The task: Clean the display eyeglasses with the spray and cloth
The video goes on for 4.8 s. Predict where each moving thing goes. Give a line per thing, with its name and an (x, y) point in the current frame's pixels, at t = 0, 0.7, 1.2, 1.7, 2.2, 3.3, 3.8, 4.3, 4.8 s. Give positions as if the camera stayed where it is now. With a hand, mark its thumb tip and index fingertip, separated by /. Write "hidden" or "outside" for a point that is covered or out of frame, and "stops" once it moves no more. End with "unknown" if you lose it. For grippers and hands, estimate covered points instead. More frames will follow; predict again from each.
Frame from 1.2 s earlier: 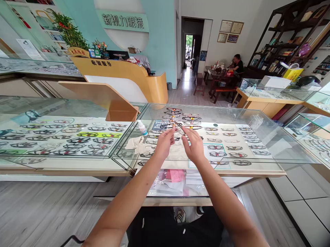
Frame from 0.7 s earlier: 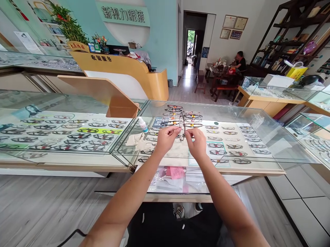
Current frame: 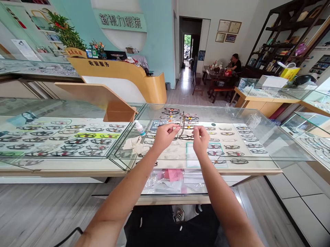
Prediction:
dark eyeglasses with yellow tag: (184, 130) (190, 137) (193, 136) (194, 136) (195, 136) hidden hidden hidden hidden
dark brown thin-framed eyeglasses: (190, 127) (195, 127) (193, 127) (192, 126) (191, 125) (181, 128) (183, 130) (184, 130) (180, 126)
left hand: (179, 127)/(180, 128) (189, 130)/(188, 131) (190, 131)/(190, 131) (190, 123)/(188, 124) (189, 127)/(189, 126) (180, 129)/(178, 131) (181, 132)/(180, 133) (181, 132)/(180, 134) (177, 126)/(176, 128)
right hand: (196, 128)/(193, 131) (195, 130)/(192, 130) (183, 134)/(178, 135) (183, 134)/(178, 134) (181, 134)/(177, 135) (185, 135)/(185, 136) (185, 134)/(186, 135) (186, 134)/(187, 135) (192, 131)/(192, 132)

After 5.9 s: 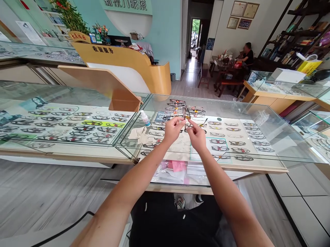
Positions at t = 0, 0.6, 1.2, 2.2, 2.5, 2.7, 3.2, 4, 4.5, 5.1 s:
dark brown thin-framed eyeglasses: (187, 120) (191, 118) (193, 120) (198, 119) (195, 121) (191, 124) (187, 124) (197, 121) stops
small white spray bottle with blue label: (145, 119) (145, 119) (145, 119) (149, 115) (171, 119) (174, 122) (179, 123) (185, 128) (153, 112) (148, 115)
left hand: (186, 121)/(184, 122) (190, 124)/(188, 125) (179, 117)/(182, 119) (153, 114)/(151, 112) (167, 110)/(174, 120) (170, 110)/(178, 126) (180, 115)/(181, 128) (190, 126)/(186, 134) (158, 112)/(155, 111) (150, 117)/(144, 110)
right hand: (189, 128)/(187, 121) (193, 126)/(195, 118) (190, 126)/(189, 124) (198, 121)/(192, 122) (196, 123)/(190, 124) (191, 125)/(185, 128) (189, 125)/(183, 130) (199, 120)/(191, 123) stops

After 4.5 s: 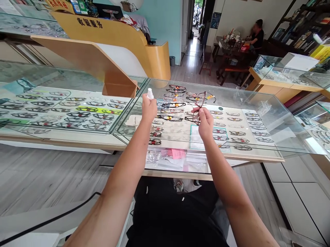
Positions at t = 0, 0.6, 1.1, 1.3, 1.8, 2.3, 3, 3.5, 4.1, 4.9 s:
dark brown thin-framed eyeglasses: (199, 108) (198, 110) (196, 111) (196, 112) (194, 114) (193, 113) (192, 114) (188, 116) stops
beige cleaning cloth: (134, 121) (134, 121) (135, 123) (142, 125) (137, 115) (175, 112) (197, 105) (186, 110) stops
left hand: (156, 99)/(153, 97) (147, 104)/(141, 96) (146, 120)/(137, 118) (146, 120)/(141, 118) (132, 105)/(133, 109) (171, 102)/(167, 101) (195, 106)/(188, 100) (190, 114)/(187, 111) stops
right hand: (202, 108)/(193, 111) (201, 109)/(193, 113) (198, 111)/(191, 115) (198, 112)/(190, 116) (196, 114)/(189, 117) (195, 115)/(188, 119) (194, 115)/(187, 121) (188, 116)/(183, 125) stops

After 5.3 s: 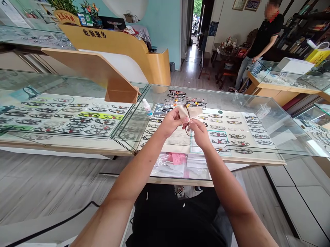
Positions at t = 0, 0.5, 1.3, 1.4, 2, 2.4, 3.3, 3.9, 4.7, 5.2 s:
left hand: (191, 120)/(186, 115) (189, 113)/(185, 117) (193, 116)/(187, 115) (192, 117)/(187, 114) (189, 118)/(185, 113) (189, 111)/(187, 114) (191, 113)/(186, 112) (193, 118)/(189, 114) (192, 122)/(188, 121) (192, 124)/(190, 119)

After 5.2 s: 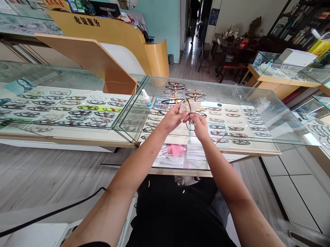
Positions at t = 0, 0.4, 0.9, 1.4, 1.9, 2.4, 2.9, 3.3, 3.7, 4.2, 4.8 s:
dark brown thin-framed eyeglasses: (190, 114) (188, 114) (189, 113) (201, 106) (199, 107) (197, 109) stops
beige cleaning cloth: (189, 108) (188, 107) (187, 107) (193, 119) (194, 120) (191, 119) stops
left hand: (191, 113)/(188, 108) (189, 106)/(185, 111) (183, 100)/(186, 109) (194, 112)/(194, 117) (198, 120)/(197, 119) (194, 112)/(194, 116) (195, 111)/(195, 116) (196, 119)/(195, 118) (195, 119)/(196, 119) (192, 111)/(193, 117) (193, 113)/(194, 117)
right hand: (190, 115)/(185, 122) (188, 114)/(184, 122) (189, 113)/(184, 121) (205, 106)/(196, 110) (202, 107)/(193, 110) (197, 109)/(190, 112) (195, 111)/(191, 120) (197, 109)/(189, 112) (199, 109)/(191, 110) (197, 110)/(190, 114) (197, 109)/(192, 113)

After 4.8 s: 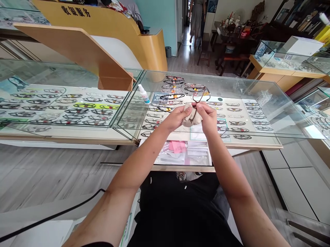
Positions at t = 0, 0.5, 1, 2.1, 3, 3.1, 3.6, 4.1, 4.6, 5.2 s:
dark brown thin-framed eyeglasses: (196, 103) (196, 104) (196, 103) (195, 103) (199, 101) (196, 102) (197, 110) (209, 118) (198, 129) (186, 109)
beige cleaning cloth: (191, 116) (192, 116) (191, 116) (193, 116) (141, 101) (124, 97) (105, 135) stops
left hand: (193, 108)/(194, 112) (192, 104)/(195, 109) (193, 105)/(196, 108) (198, 111)/(194, 114) (142, 90)/(141, 96) (132, 94)/(127, 96) (167, 114)/(157, 84) (192, 125)/(186, 92) (189, 148)/(181, 113) (176, 137)/(157, 100)
right hand: (198, 104)/(192, 108) (196, 104)/(192, 110) (195, 105)/(190, 109) (195, 104)/(190, 108) (203, 102)/(196, 104) (201, 103)/(193, 106) (200, 109)/(194, 117) (215, 112)/(209, 125) (203, 127)/(199, 137) (199, 133)/(214, 99)

